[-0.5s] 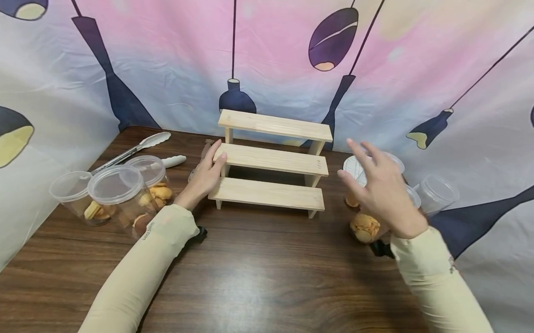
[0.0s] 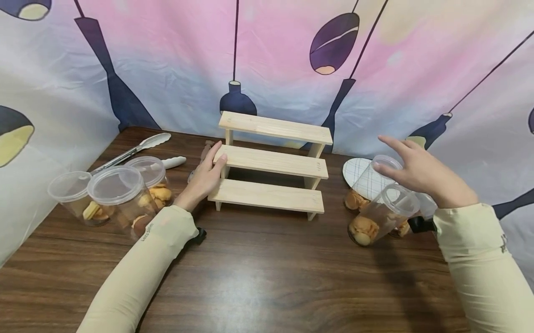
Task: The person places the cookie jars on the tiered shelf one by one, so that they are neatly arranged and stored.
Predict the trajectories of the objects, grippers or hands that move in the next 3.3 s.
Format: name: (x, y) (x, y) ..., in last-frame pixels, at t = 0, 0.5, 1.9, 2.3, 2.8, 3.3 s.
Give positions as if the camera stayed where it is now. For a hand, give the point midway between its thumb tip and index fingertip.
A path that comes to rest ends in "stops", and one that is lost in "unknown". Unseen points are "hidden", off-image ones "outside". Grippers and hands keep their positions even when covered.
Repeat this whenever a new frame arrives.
tall clear jar of orange-brown cookies: (371, 182) (370, 182) (369, 180) (374, 170) (379, 160) (371, 129)
right hand: (369, 149) (370, 160) (371, 159) (375, 147) (382, 134) (379, 96)

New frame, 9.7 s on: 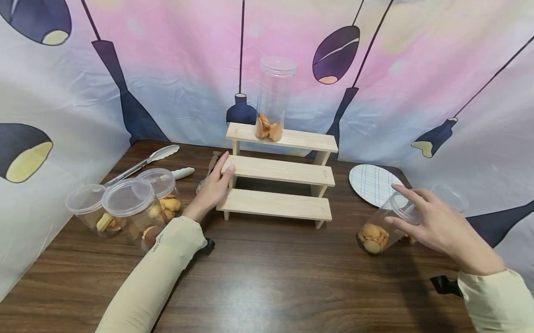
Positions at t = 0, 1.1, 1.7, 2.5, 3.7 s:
tall clear jar of round golden cookies: (390, 224) (390, 224) (389, 223) (393, 198) (361, 123)
right hand: (386, 202) (384, 202) (384, 202) (389, 176) (358, 89)

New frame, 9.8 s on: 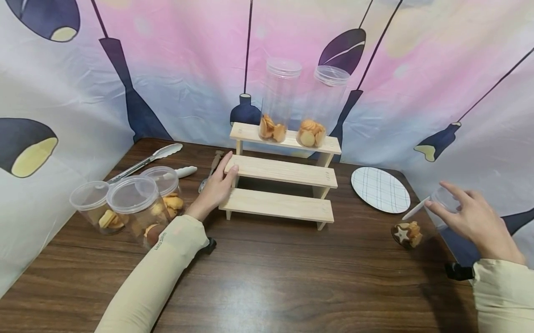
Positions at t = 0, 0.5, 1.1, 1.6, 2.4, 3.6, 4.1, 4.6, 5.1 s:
clear jar with star-shaped cookies: (427, 216) (427, 217) (428, 217) (429, 208) (406, 178) (320, 141) (288, 141) (273, 144) (271, 144)
right hand: (432, 191) (431, 193) (433, 193) (433, 183) (408, 147) (310, 111) (274, 111) (255, 115) (254, 113)

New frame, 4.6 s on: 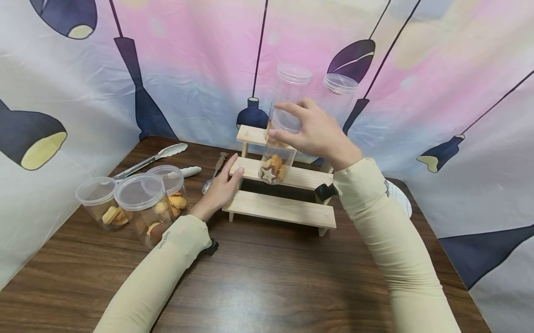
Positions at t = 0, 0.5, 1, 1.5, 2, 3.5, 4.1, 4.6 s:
right hand: (265, 118) (264, 116) (272, 121) (273, 115) (329, 131) (329, 179) (331, 178) unknown

